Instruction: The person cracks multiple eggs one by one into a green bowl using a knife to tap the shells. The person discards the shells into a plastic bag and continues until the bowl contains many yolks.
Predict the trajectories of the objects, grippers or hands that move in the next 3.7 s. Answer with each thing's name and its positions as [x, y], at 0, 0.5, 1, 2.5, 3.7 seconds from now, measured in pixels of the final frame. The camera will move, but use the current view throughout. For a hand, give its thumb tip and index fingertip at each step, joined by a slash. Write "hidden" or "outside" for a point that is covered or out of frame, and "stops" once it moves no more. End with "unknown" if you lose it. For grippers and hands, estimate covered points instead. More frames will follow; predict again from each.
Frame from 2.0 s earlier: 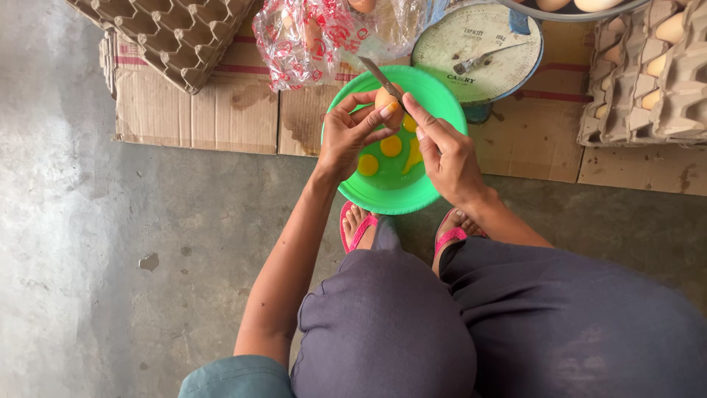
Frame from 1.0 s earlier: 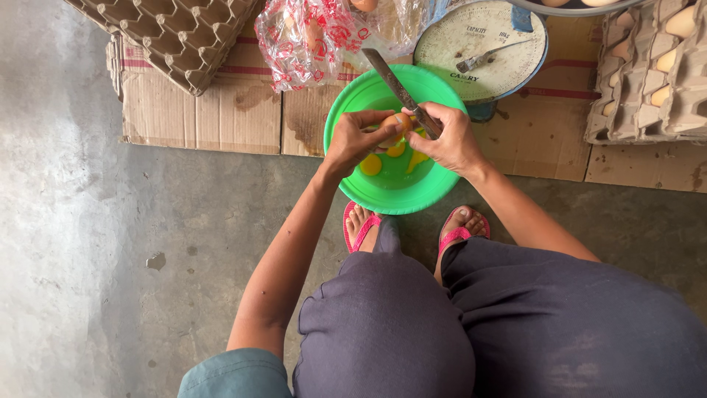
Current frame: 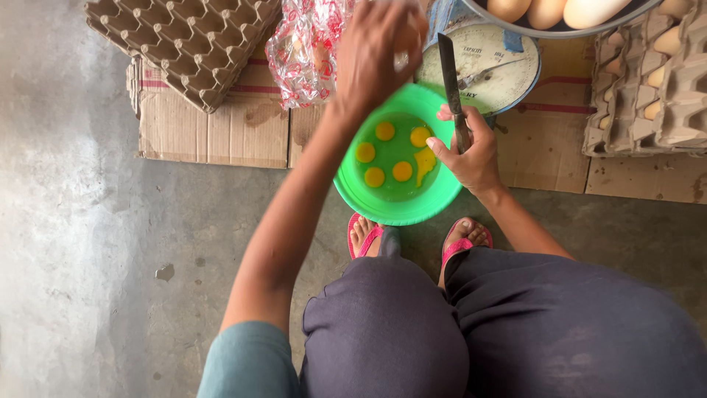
knife: [453, 91] [459, 95] [456, 88] [406, 99] [418, 100]
brown egg: [407, 39] [365, 16] stops
right hand: [432, 141]/[445, 113] [439, 142]/[452, 114] [446, 126]/[452, 104] [412, 147]/[411, 124] [430, 131]/[430, 126]

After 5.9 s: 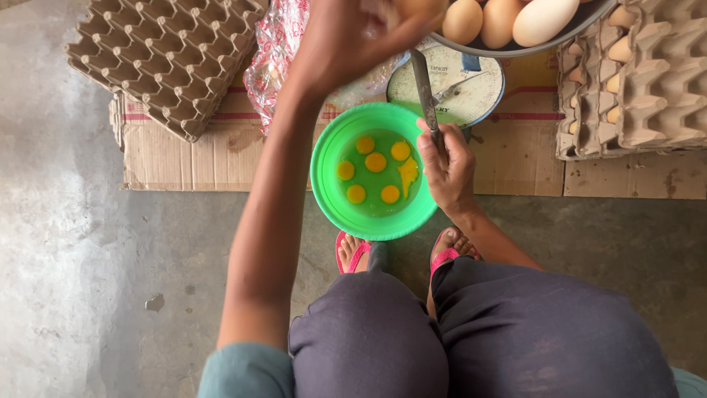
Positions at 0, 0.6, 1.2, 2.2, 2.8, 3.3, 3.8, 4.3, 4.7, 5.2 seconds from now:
knife: [428, 99] [361, 113] [374, 116] [384, 126] [374, 116] [428, 87] [436, 118] [420, 89] [388, 96] [392, 99]
brown egg: [420, 11] [371, 116] [376, 147] [382, 143] [377, 149] [371, 103] [364, 50] stops
brown egg: hidden hidden hidden hidden hidden hidden hidden [420, 8] [369, 130] [382, 140]
left hand: [421, 29]/[412, 2] [368, 144]/[357, 103] [378, 173]/[372, 128] [351, 162]/[366, 136] [383, 174]/[372, 136] [370, 31]/outside unknown
right hand: [423, 137]/[419, 126] [391, 151]/[380, 118] [382, 159]/[383, 136] [396, 159]/[396, 141] [385, 161]/[381, 134] [413, 139]/[420, 108] [418, 146]/[423, 117] [432, 131]/[429, 108] [411, 148]/[408, 115] [391, 147]/[399, 113]

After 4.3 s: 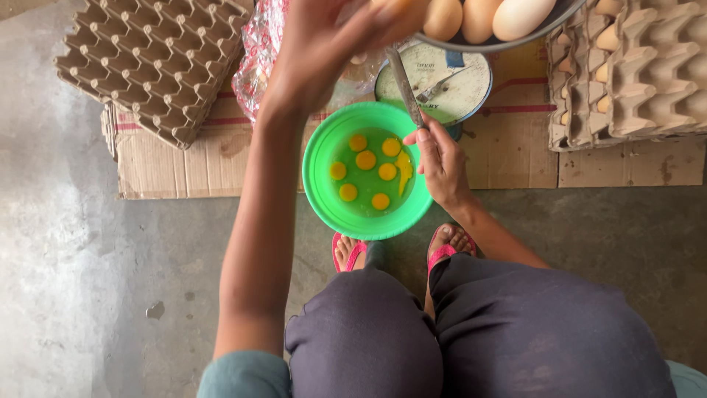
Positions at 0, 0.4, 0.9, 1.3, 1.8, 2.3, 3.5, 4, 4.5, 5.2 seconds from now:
knife: [405, 91] [370, 99] [377, 101] [368, 116] [370, 118] [369, 120] [423, 96] [418, 115] [401, 106] [367, 97]
brown egg: [398, 11] [359, 131] [371, 141] [368, 156] [370, 158] [365, 159] [351, 61] hidden hidden [372, 57]
left hand: [363, 43]/[367, 21] [347, 142]/[351, 121] [357, 152]/[363, 126] [372, 179]/[367, 135] [372, 180]/[368, 135] [366, 182]/[365, 138] [353, 85]/[339, 45] unknown
right hand: [419, 132]/[415, 109] [396, 150]/[391, 118] [378, 150]/[385, 115] [378, 165]/[376, 142] [380, 165]/[377, 143] [383, 165]/[375, 147] [397, 150]/[408, 125] [400, 158]/[410, 126] [410, 144]/[407, 129] [391, 145]/[385, 109]

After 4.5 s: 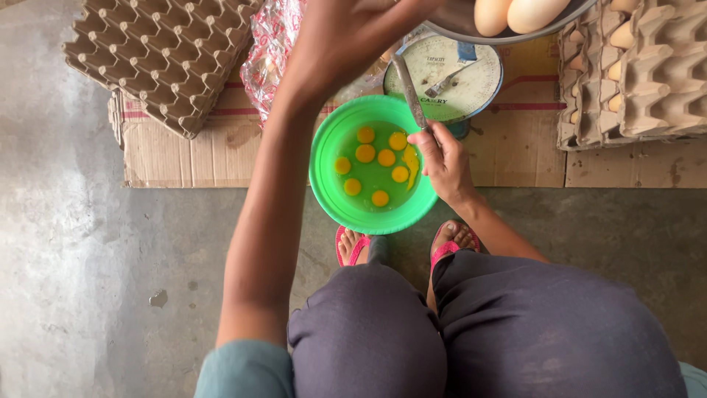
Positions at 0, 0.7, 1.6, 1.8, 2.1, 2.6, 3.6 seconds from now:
knife: [411, 97] [378, 86] [381, 104] [384, 105] [386, 110] [392, 123] [448, 97]
pale cream egg: hidden [364, 112] [370, 141] [370, 141] [370, 146] [379, 150] [389, 46]
left hand: [392, 32]/[381, 20] [361, 128]/[361, 100] [373, 164]/[371, 120] [368, 163]/[369, 119] [360, 164]/[373, 126] [356, 165]/[369, 143] [370, 49]/[370, 41]
right hand: [419, 136]/[416, 121] [400, 135]/[396, 98] [388, 151]/[385, 126] [391, 150]/[385, 128] [395, 144]/[391, 128] [399, 143]/[401, 137] [431, 141]/[433, 127]

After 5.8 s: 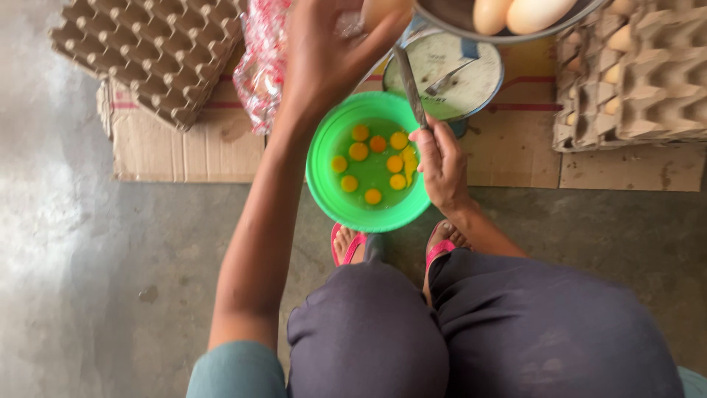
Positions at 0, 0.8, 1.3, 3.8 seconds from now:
knife: [411, 91] [378, 93] [369, 105] [411, 93]
right hand: [420, 135]/[418, 119] [381, 143]/[387, 99] [380, 146]/[382, 126] [415, 130]/[413, 112]

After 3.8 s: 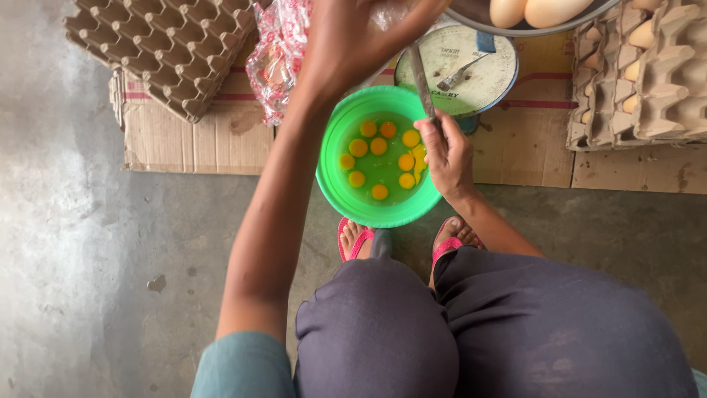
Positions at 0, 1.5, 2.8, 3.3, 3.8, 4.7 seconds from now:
knife: [422, 86] [395, 97] [443, 81] [427, 99] [426, 91] [402, 79]
light brown egg: hidden hidden hidden hidden outside [383, 121]
right hand: [425, 124]/[424, 106] [403, 143]/[401, 119] [425, 126]/[426, 101] [421, 137]/[423, 112] [431, 128]/[427, 116] [408, 127]/[417, 87]

